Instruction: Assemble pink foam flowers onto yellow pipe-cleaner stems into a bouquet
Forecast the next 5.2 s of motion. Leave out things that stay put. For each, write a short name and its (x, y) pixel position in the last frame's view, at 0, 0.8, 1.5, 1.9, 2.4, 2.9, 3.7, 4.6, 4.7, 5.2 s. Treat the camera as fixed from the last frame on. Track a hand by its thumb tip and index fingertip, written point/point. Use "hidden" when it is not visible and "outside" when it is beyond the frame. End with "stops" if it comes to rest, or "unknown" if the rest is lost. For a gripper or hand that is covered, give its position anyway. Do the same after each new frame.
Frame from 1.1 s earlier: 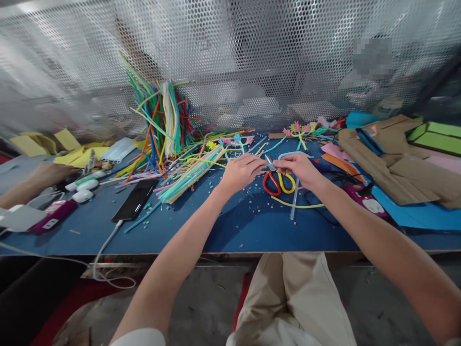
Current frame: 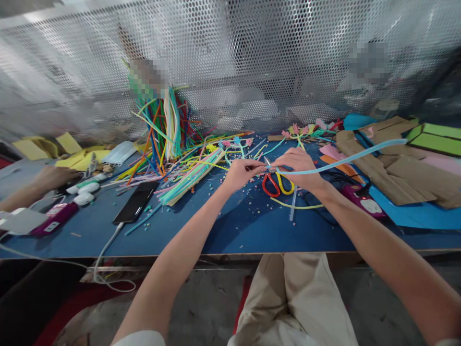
light blue pipe cleaner: (335, 164) (299, 147) (296, 148) (296, 148) (293, 150) (286, 148) (287, 148) (285, 144) (286, 147) (287, 155)
right hand: (275, 168)/(271, 168) (268, 166)/(273, 169) (271, 163)/(272, 167) (272, 163)/(273, 167) (270, 164)/(274, 169) (277, 160)/(277, 159) (274, 163)/(275, 165) (279, 159)/(277, 156) (275, 166)/(272, 155) (272, 162)/(271, 163)

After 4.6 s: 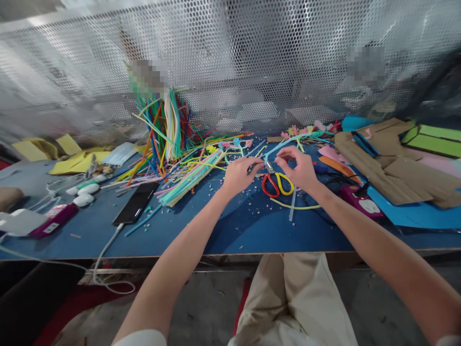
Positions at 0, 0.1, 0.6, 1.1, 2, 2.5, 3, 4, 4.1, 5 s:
light blue pipe cleaner: (284, 145) (285, 148) (286, 156) (289, 159) (286, 160) (284, 163) (287, 160) (286, 160) (286, 162) (281, 159)
right hand: (278, 160)/(276, 158) (274, 167)/(271, 156) (271, 163)/(270, 164) (270, 169)/(266, 168) (274, 164)/(270, 164) (265, 170)/(265, 171) (271, 163)/(269, 164) (268, 167)/(267, 168) (266, 169)/(266, 171) (274, 165)/(270, 164)

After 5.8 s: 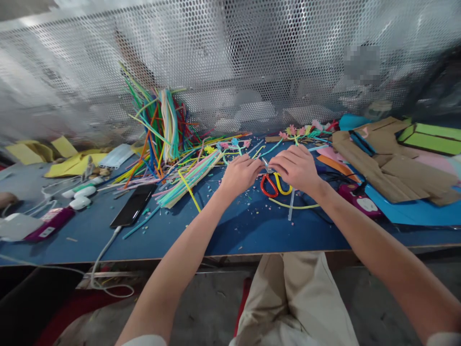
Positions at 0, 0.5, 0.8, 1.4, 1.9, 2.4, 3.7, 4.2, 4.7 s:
light blue pipe cleaner: (277, 161) (282, 162) (278, 161) (280, 160) (279, 160) (280, 161) (273, 158) (262, 146) (259, 133)
left hand: (263, 169)/(260, 169) (260, 166)/(261, 166) (262, 172)/(261, 172) (262, 171)/(262, 172) (261, 169)/(262, 167) (260, 164)/(261, 163) (256, 160)/(255, 159) (241, 153)/(241, 151) (234, 149)/(237, 149)
right hand: (270, 169)/(270, 165) (266, 173)/(267, 174) (273, 167)/(271, 167) (274, 165)/(272, 165) (273, 167)/(271, 167) (269, 171)/(267, 172) (277, 161)/(273, 158) (271, 183)/(279, 178) unknown

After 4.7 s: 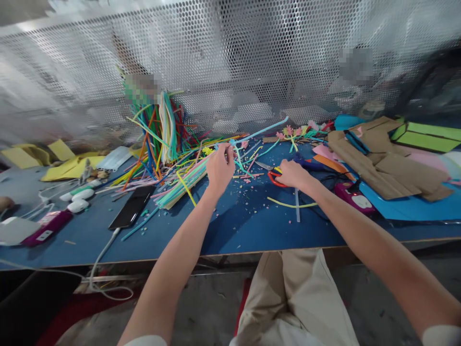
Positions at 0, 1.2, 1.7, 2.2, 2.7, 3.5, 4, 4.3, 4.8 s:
light blue pipe cleaner: (256, 134) (267, 147) (251, 150) (262, 157) (264, 159) (263, 158) (262, 159) (262, 161) (262, 163)
red and yellow scissors: hidden (265, 168) (274, 163) (277, 172) stops
left hand: (231, 149)/(234, 150) (245, 155)/(248, 153) (246, 155)/(248, 152) (256, 164)/(258, 161) (260, 166)/(263, 161) (255, 162)/(254, 162) (255, 163)/(254, 163) (257, 164)/(255, 165) (259, 168)/(256, 168)

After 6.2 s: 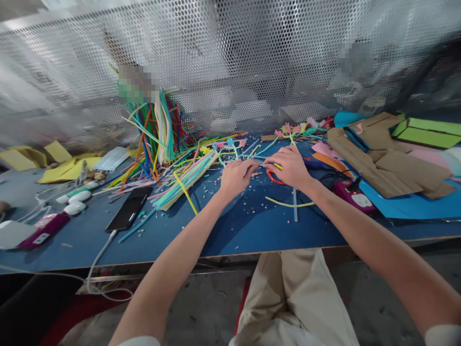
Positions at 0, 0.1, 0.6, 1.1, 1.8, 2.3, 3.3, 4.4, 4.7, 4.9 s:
right hand: (265, 165)/(264, 166) (265, 166)/(264, 167) (263, 167)/(263, 168) (271, 159)/(271, 154) (268, 159)/(269, 159) (268, 159)/(269, 160) (267, 163)/(261, 163) (264, 166)/(264, 165) (264, 164)/(267, 165) (267, 162)/(270, 164)

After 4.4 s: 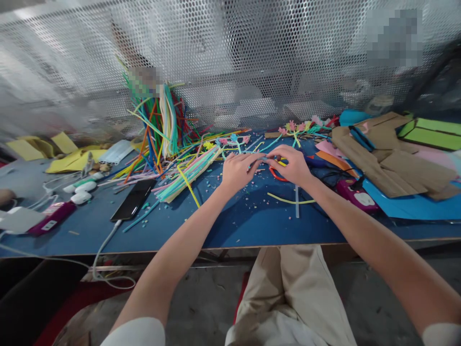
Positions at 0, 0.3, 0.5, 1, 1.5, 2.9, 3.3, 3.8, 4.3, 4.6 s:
light blue pipe cleaner: (265, 156) (265, 155) (264, 156) (258, 142) (243, 140) (238, 152) (250, 183) (253, 196) stops
short light blue pipe cleaner piece: hidden hidden hidden (267, 154) (267, 154) (267, 154) (266, 153) (264, 134) (258, 158) (259, 157)
left hand: (262, 162)/(264, 156) (261, 162)/(261, 159) (259, 161)/(259, 158) (253, 159)/(255, 161) (246, 149)/(248, 148) (244, 146)/(243, 148) (258, 180)/(248, 181) (252, 171)/(241, 176) (251, 166)/(250, 166) (257, 160)/(256, 166)
right hand: (268, 161)/(267, 161) (268, 159)/(270, 161) (271, 157)/(273, 159) (280, 151)/(280, 143) (262, 176)/(259, 178) (271, 161)/(275, 158) (269, 157)/(270, 155) (280, 144)/(279, 141) (271, 164)/(269, 159) (269, 164)/(268, 156)

